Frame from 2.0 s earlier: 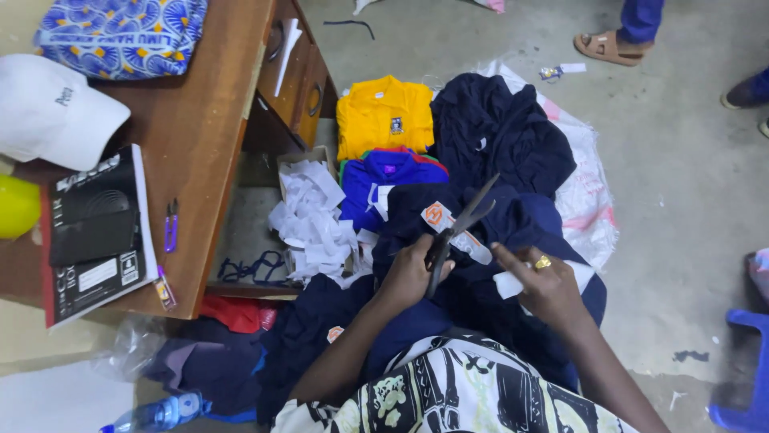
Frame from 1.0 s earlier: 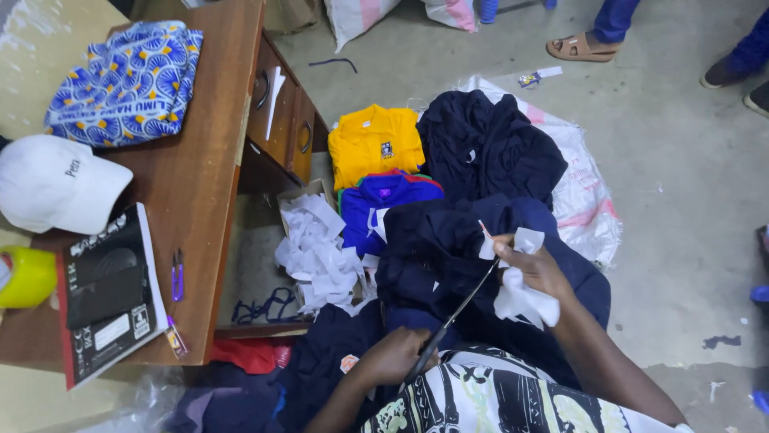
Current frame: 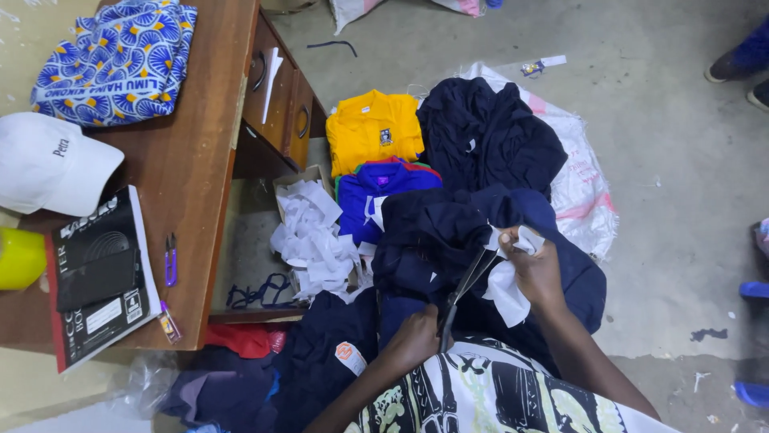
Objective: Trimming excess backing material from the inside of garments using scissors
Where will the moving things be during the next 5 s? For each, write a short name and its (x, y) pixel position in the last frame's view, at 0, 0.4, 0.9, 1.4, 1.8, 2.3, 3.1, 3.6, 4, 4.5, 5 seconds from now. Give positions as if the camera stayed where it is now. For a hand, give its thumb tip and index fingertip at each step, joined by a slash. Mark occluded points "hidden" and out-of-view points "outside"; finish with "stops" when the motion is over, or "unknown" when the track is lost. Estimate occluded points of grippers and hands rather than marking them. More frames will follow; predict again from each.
large black-handled scissors: (457, 296) (457, 297) (453, 277) (477, 209) (196, 268) (313, 283) (455, 254) (444, 241) (419, 248) (431, 258) (328, 246)
navy shirt with orange logo: (435, 241) (431, 240) (427, 240) (431, 237) (354, 233) (322, 346) stops
white backing scrap: (508, 283) (505, 286) (491, 302) (507, 309) (534, 299) (510, 297) (477, 283) (487, 280) (488, 285) (463, 296) hidden
left hand: (446, 336)/(432, 328) (448, 339)/(435, 331) (452, 313)/(438, 316) (466, 232)/(452, 220) (280, 254)/(262, 235) (339, 322)/(332, 317) (465, 259)/(459, 274) (474, 290)/(479, 272) (449, 289)/(445, 276) (465, 296)/(453, 280) (329, 267)/(329, 267)
right hand: (501, 237)/(497, 241) (500, 243)/(494, 243) (480, 268)/(474, 262) (494, 272)/(491, 268) (532, 263)/(530, 264) (523, 237)/(512, 261) (491, 269)/(470, 245) (482, 260)/(489, 275) (487, 244)/(474, 245) (469, 251)/(471, 288) (452, 262)/(439, 254)

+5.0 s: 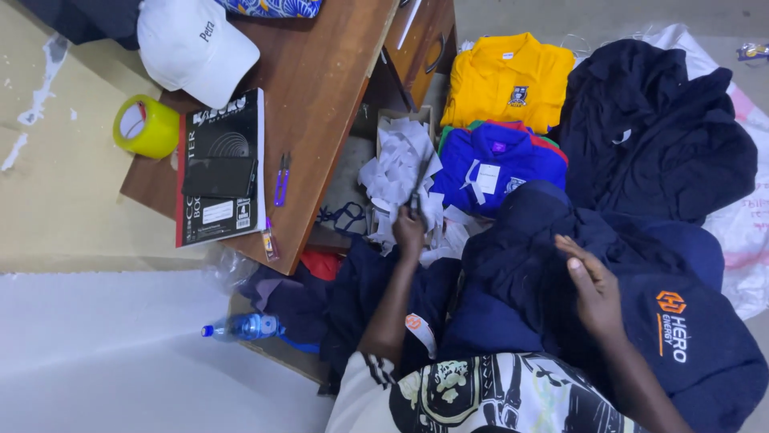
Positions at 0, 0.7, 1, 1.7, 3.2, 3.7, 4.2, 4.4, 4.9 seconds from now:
large black-handled scissors: (418, 192) (434, 203) (510, 211) (560, 238) (584, 247) (537, 210) (568, 246) (564, 208) (573, 195)
navy shirt with Hero Energy logo: (625, 307) (593, 289) (635, 295) (635, 294) (622, 285) (598, 297) (595, 309) (576, 292) (590, 299)
white backing sheet: hidden hidden hidden hidden (616, 306) (666, 279) (690, 277) (657, 266) (657, 252)
left hand: (414, 214)/(413, 214) (453, 220)/(444, 218) (525, 254)/(520, 244) (575, 294)/(564, 277) (599, 291)/(583, 272) (551, 236)/(532, 228) (580, 280)/(575, 272) (592, 245)/(585, 242) (614, 246)/(600, 235)
right hand: (570, 262)/(555, 248) (676, 282)/(703, 288) (762, 303)/(759, 301) (581, 313)/(574, 286) (631, 279)/(615, 280) (729, 287)/(717, 274) outside/(759, 237) (717, 231)/(706, 229) (678, 271)/(711, 251)

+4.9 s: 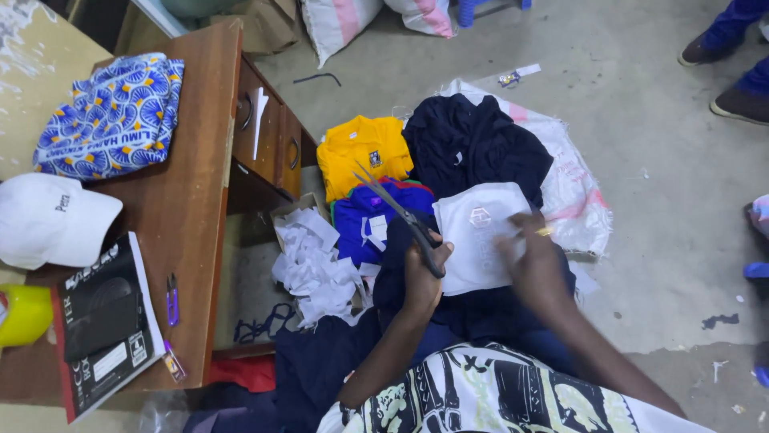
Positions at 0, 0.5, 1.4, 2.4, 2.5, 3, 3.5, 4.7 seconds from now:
large black-handled scissors: (410, 221) (411, 213) (445, 253) (455, 298) (455, 296) (446, 284) (440, 263) (451, 305)
navy shirt with Hero Energy logo: (469, 295) (478, 278) (467, 255) (437, 255) (435, 254) (425, 252) (426, 249) (443, 249)
white backing sheet: (481, 238) (481, 233) (511, 224) (492, 233) (490, 232) (474, 243) (465, 247) (513, 251)
left hand: (454, 246)/(442, 242) (456, 241)/(448, 232) (448, 282)/(445, 286) (448, 339)/(436, 333) (448, 340)/(437, 337) (453, 324)/(443, 329) (448, 295)/(439, 305) (425, 337)/(423, 333)
right hand: (498, 246)/(509, 222) (481, 268)/(480, 260) (519, 236)/(513, 245) (494, 266)/(483, 266) (493, 267)/(481, 275) (476, 284)/(474, 297) (472, 285)/(465, 292) (522, 251)/(521, 255)

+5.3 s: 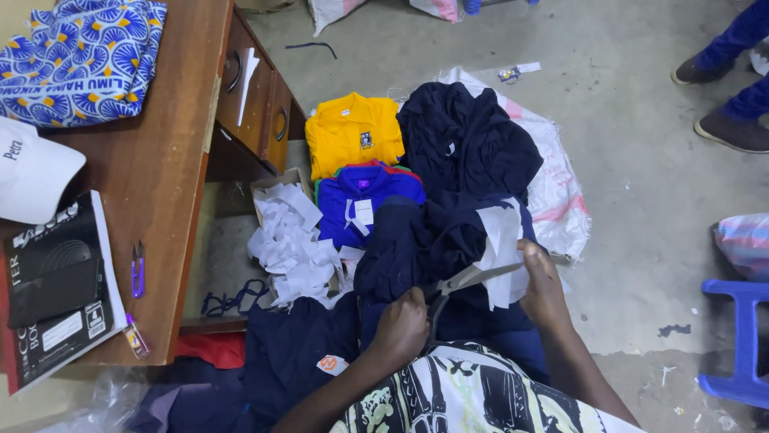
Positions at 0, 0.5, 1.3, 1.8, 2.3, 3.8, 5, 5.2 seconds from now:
large black-handled scissors: (447, 286) (455, 302) (462, 295) (462, 296) (443, 281) (490, 278) (442, 316) (442, 318)
navy shirt with Hero Energy logo: (439, 247) (442, 246) (445, 246) (443, 245) (449, 239) (454, 250) (461, 252) (461, 252)
white backing sheet: (503, 253) (528, 252) (513, 266) (501, 276) (514, 277) (527, 287) (506, 297) (505, 297)
left hand: (420, 318)/(418, 307) (423, 330)/(426, 325) (440, 329)/(436, 325) (444, 329)/(433, 327) (405, 283)/(400, 287) (497, 324)/(499, 319) (413, 341)/(409, 340) (409, 346)/(409, 347)
right hand: (533, 248)/(505, 250) (535, 247)/(527, 254) (516, 265)/(509, 265) (504, 274)/(499, 277) (532, 263)/(521, 268) (518, 290)/(509, 287) (498, 305)/(497, 301) (496, 305)/(496, 301)

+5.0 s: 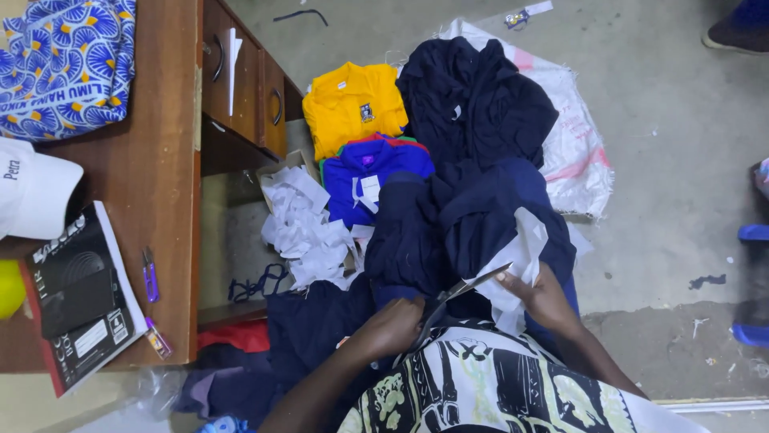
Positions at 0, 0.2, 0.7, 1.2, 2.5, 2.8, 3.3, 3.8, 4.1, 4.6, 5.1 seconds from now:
large black-handled scissors: (447, 295) (447, 297) (457, 291) (461, 281) (454, 286) (461, 280) (465, 278) (446, 274) (447, 274) (438, 291) (411, 267)
white backing sheet: (512, 271) (511, 270) (501, 276) (495, 279) (508, 282) (501, 288) (491, 292) (480, 288) (482, 287) (504, 279) (485, 290)
left hand: (420, 322)/(417, 321) (416, 326)/(417, 328) (423, 326)/(424, 322) (421, 318)/(421, 311) (439, 325)/(429, 317) (424, 316)/(426, 305) (437, 321)/(430, 310) (416, 307)/(413, 282) (420, 310)/(418, 292) (410, 321)/(410, 312) (423, 301)/(418, 295)
right hand: (504, 279)/(503, 275) (502, 280)/(502, 275) (491, 290)/(493, 278) (482, 293)/(486, 280) (529, 274)/(535, 257) (509, 264)/(512, 239) (513, 269)/(520, 254) (483, 280)/(485, 259) (492, 270)/(483, 267) (515, 248)/(514, 243) (476, 274)/(475, 271)

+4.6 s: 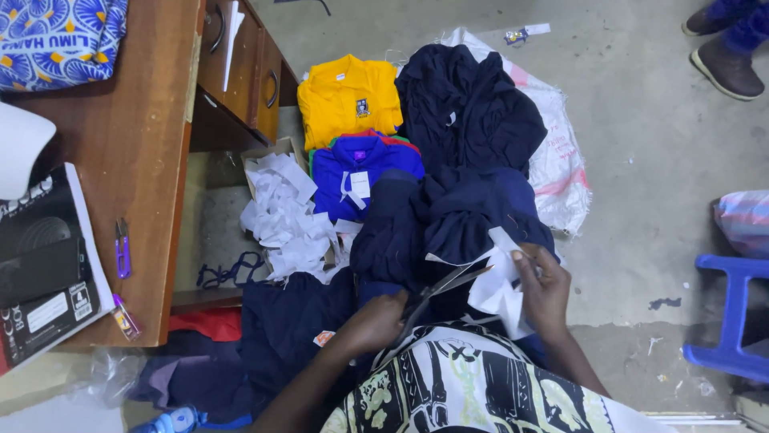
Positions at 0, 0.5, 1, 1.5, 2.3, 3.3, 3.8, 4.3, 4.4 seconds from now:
large black-handled scissors: (430, 292) (408, 266) (443, 243) (443, 270) (421, 302) (449, 293) (443, 270) (460, 204) (441, 178)
navy shirt with Hero Energy logo: (451, 225) (461, 229) (455, 227) (464, 227) (466, 230) (460, 227) (463, 234) (469, 242) (480, 241)
white backing sheet: (500, 286) (478, 296) (474, 293) (483, 308) (499, 310) (486, 319) (473, 328) (502, 334) (519, 342)
left hand: (400, 320)/(399, 311) (416, 301)/(412, 295) (449, 268)/(440, 261) (442, 302)/(433, 296) (387, 323)/(394, 313) (417, 324)/(414, 316) (428, 316)/(425, 320) (432, 217)/(437, 206) (436, 193)/(432, 179)
right hand: (514, 258)/(513, 252) (471, 279)/(470, 276) (492, 274)/(494, 270) (493, 268)/(492, 276) (507, 273)/(503, 287) (477, 294)/(484, 296) (463, 308)/(458, 298) (470, 333)/(455, 312) (491, 333)/(469, 311)

